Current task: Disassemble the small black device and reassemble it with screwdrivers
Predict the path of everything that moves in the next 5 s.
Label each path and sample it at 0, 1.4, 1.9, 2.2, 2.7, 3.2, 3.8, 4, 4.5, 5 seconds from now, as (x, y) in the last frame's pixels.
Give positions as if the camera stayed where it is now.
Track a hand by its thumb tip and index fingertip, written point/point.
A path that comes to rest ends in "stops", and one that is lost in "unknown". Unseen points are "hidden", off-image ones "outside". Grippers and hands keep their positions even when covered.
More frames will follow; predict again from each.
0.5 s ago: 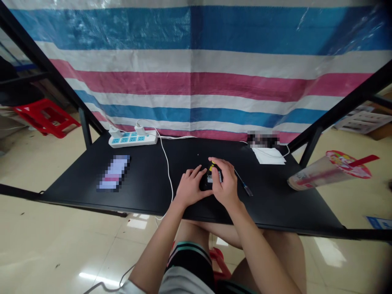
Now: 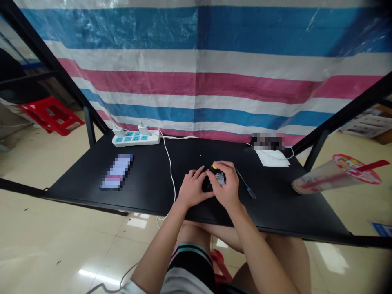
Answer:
black and yellow screwdriver: (213, 169) (219, 167) (224, 165) (232, 163) (239, 171) (242, 177) (255, 193) (254, 194) stops
left hand: (215, 193)/(209, 173) (215, 193)/(209, 172) (217, 194)/(209, 171) (216, 190)/(210, 171) (208, 181)/(209, 179) (201, 175)/(202, 176) (189, 158)/(193, 157) (195, 156)/(196, 154) (201, 156)/(199, 152) (198, 159)/(199, 157)
right hand: (212, 174)/(214, 163) (218, 171)/(221, 163) (219, 170)/(225, 159) (228, 167)/(239, 158) (247, 169)/(260, 166) (251, 175)/(266, 173) (264, 193)/(277, 193) stops

